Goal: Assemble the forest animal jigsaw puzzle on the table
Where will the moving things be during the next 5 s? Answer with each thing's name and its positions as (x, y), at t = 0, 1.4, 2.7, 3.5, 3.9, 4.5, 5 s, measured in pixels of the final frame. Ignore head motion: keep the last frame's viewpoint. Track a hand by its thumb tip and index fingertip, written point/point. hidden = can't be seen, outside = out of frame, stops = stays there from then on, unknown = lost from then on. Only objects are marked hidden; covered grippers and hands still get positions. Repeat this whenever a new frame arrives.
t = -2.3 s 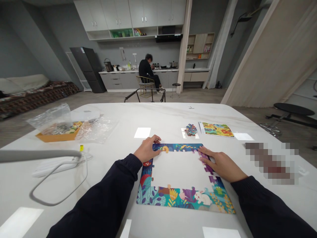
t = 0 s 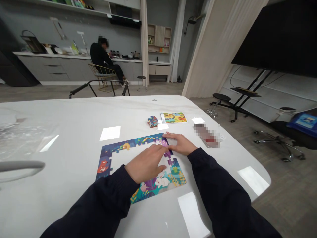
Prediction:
left hand: (163, 164)/(168, 152) (164, 154)/(173, 153) (164, 157)/(173, 153) (158, 171)/(173, 161) (154, 169)/(164, 158) (109, 167)/(111, 152) (107, 164)/(110, 152)
right hand: (165, 148)/(161, 135) (173, 170)/(174, 159) (174, 169)/(174, 156) (172, 175)/(171, 159) (172, 171)/(172, 155) (168, 156)/(164, 144) (164, 147)/(163, 150)

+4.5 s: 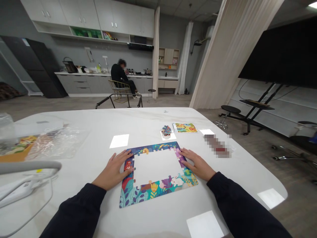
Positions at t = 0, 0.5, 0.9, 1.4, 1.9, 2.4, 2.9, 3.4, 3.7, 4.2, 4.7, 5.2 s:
dark blue puzzle piece with leaves and a red-brown edge: hidden hidden hidden (166, 129) (167, 129) (142, 152) (139, 157) (142, 163) (141, 162) (132, 159) (136, 158) (136, 159)
left hand: (133, 167)/(134, 155) (132, 164)/(133, 155) (131, 164)/(133, 155) (131, 164)/(132, 155) (130, 164)/(132, 155) (131, 160)/(132, 152) (137, 160)/(132, 158) (142, 169)/(141, 163) (141, 168)/(139, 160) (131, 160)/(130, 153) (137, 162)/(136, 153) (137, 161)/(138, 157)
right hand: (183, 161)/(179, 150) (179, 153)/(177, 156) (177, 155)/(177, 156) (170, 133)/(169, 126) (166, 132)/(168, 126) (146, 155)/(148, 144) (140, 162)/(146, 149) (144, 162)/(148, 160) (157, 145)/(158, 145) (180, 143)/(180, 144) (179, 145)/(179, 145) (179, 145)/(179, 146)

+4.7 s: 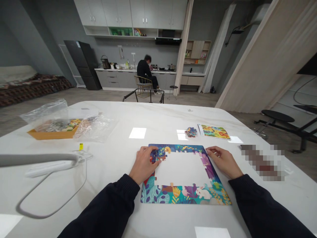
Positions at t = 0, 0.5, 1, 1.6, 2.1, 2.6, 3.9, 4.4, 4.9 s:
dark blue puzzle piece: hidden hidden (191, 131) (191, 131) (192, 130) (185, 136) (168, 157) stops
left hand: (159, 160)/(159, 151) (159, 159)/(160, 155) (159, 159)/(162, 158) (150, 152)/(152, 151) stops
right hand: (207, 151)/(206, 151) (206, 151)/(206, 152) (207, 151)/(206, 152) (193, 133)/(193, 127) (191, 133)/(192, 130) (182, 140)/(186, 136) (170, 159)/(166, 154) (172, 157)/(170, 151) (190, 133)/(192, 126)

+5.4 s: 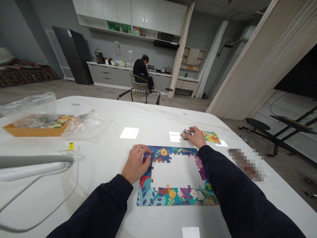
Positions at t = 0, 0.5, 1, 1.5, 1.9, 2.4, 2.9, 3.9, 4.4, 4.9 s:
dark puzzle piece with orange markings: (187, 133) (176, 157) stops
navy and teal puzzle piece: hidden (187, 135) (187, 135) (187, 135) (187, 135) (189, 134) (191, 151) (186, 157) (182, 158) (183, 158)
right hand: (185, 134)/(188, 128) (172, 161)/(175, 153) (173, 162)/(172, 157) (176, 160)/(174, 153) (188, 137)/(189, 131) (185, 136)/(188, 129) (189, 156)/(189, 144) (186, 164)/(185, 150) (179, 163)/(179, 156) (185, 157)/(185, 149)

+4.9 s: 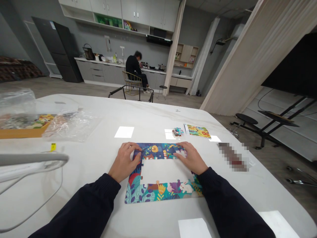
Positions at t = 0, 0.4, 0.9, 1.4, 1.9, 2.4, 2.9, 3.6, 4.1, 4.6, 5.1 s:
turquoise and white puzzle piece: (178, 131) (179, 131) (180, 135) (183, 155) (183, 156) (182, 156) (182, 160) (182, 162) (176, 165) stops
right hand: (176, 153)/(176, 145) (180, 134)/(182, 129) (181, 140)/(184, 135) (181, 158)/(186, 153) (182, 161)/(183, 153) (186, 161)/(184, 156) (185, 166)/(186, 160) (184, 167)/(184, 158) (178, 170)/(176, 162) (176, 168)/(175, 163) (178, 169)/(175, 165)

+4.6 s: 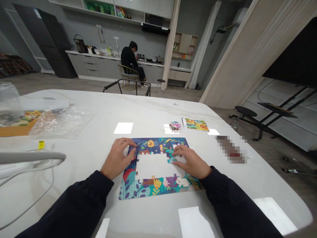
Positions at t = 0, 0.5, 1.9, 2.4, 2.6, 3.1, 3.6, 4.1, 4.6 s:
pink and purple puzzle piece: (175, 125) (175, 125) (178, 131) (179, 149) stops
right hand: (173, 162)/(171, 157) (174, 163)/(172, 159) (180, 134)/(180, 128) (183, 151)/(180, 145) (183, 151)/(180, 146) (181, 151)/(179, 146) (181, 150)/(179, 146) (180, 151)/(178, 146) (179, 153)/(174, 151)

